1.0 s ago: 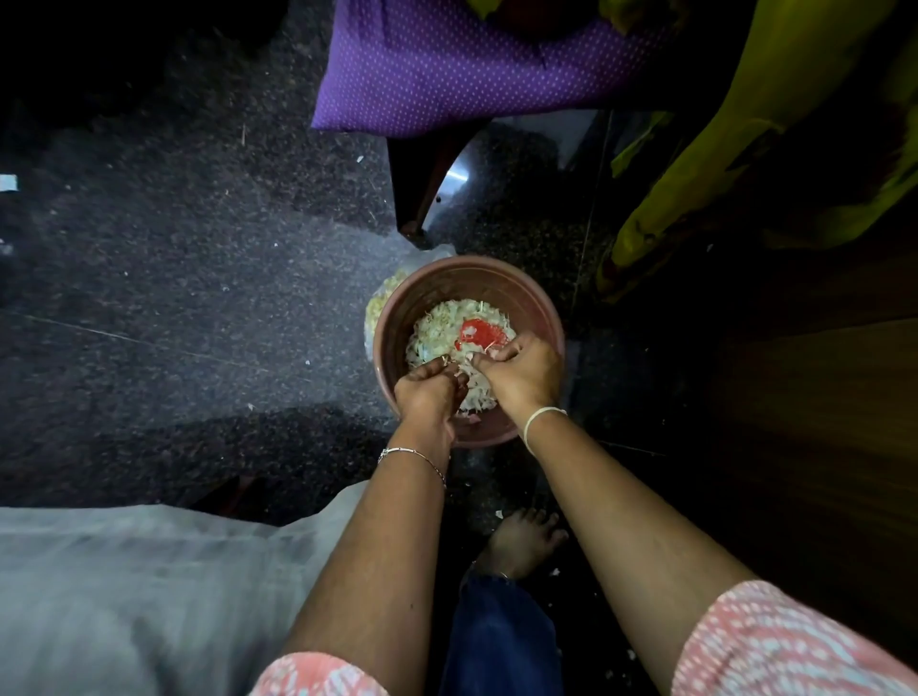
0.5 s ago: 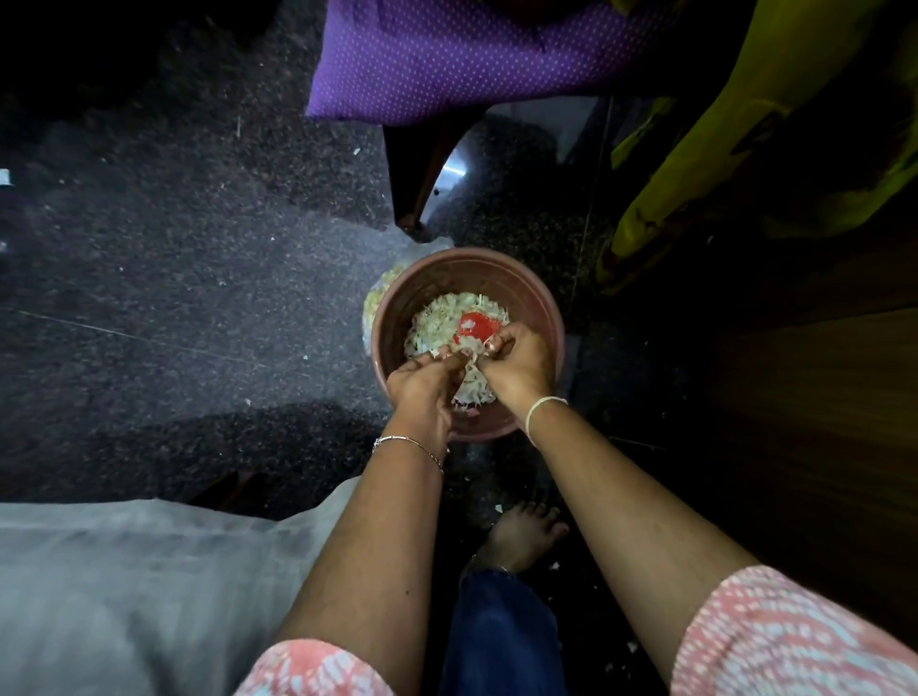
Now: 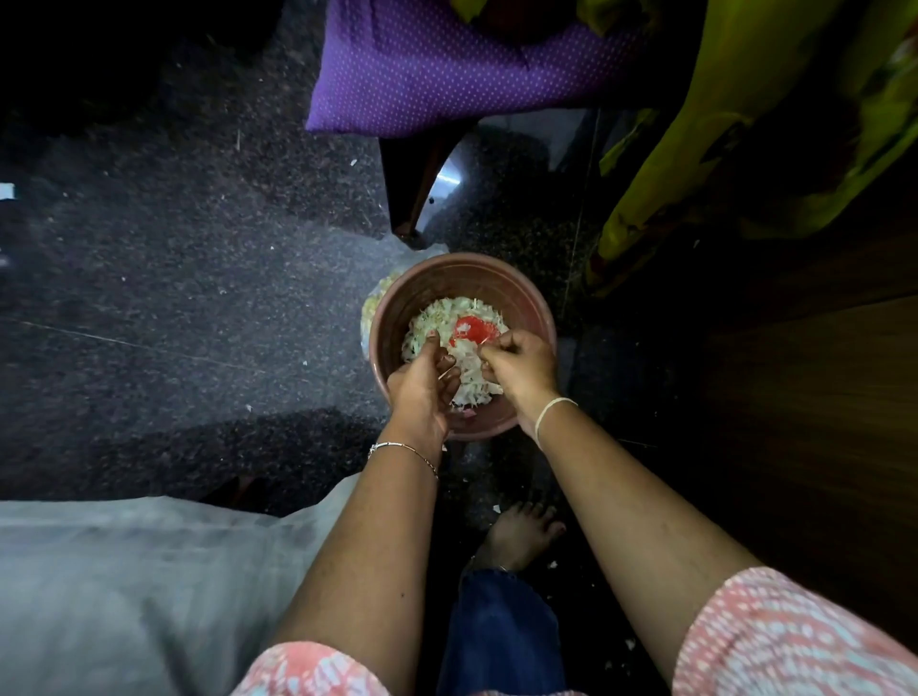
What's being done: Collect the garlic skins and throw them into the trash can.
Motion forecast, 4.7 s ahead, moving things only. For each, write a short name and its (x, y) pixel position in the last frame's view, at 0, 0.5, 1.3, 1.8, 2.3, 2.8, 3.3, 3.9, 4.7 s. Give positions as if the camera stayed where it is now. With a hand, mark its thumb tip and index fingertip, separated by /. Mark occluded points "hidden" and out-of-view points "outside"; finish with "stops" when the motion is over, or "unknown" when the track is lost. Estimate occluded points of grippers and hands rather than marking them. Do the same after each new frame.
left hand: (440, 335)/(447, 350) (450, 355)/(439, 347) (463, 365)/(456, 359) (449, 369)/(451, 351) (620, 428)/(671, 493) unknown
right hand: (478, 353)/(486, 358) (518, 321)/(489, 333) (514, 331)/(488, 354) (536, 308)/(486, 332) (849, 461)/(788, 582) unknown

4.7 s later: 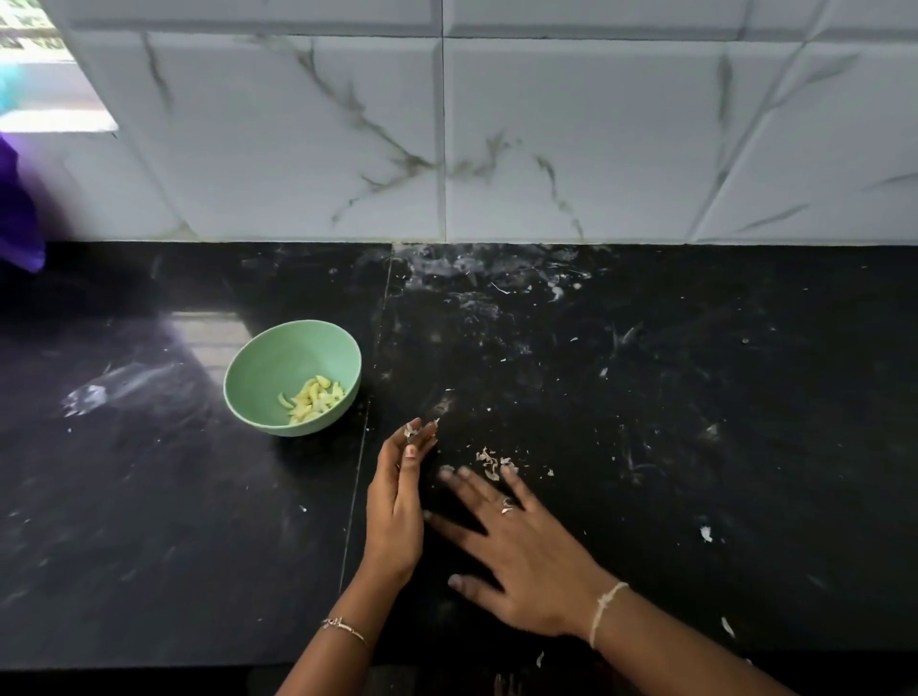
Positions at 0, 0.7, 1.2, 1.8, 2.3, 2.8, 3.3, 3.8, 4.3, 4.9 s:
second bunch of garlic skins: (492, 464) (486, 461) (486, 462) (485, 463) (230, 569) outside outside outside outside hidden
left hand: (409, 449)/(420, 423) (432, 481)/(434, 438) (425, 479)/(411, 428) (398, 462)/(411, 440) (182, 586)/(193, 568) outside outside outside outside outside
right hand: (449, 571)/(430, 507) (472, 487)/(514, 436) (483, 499)/(453, 460) (491, 464)/(473, 461) (214, 586)/(204, 572) outside outside outside outside outside

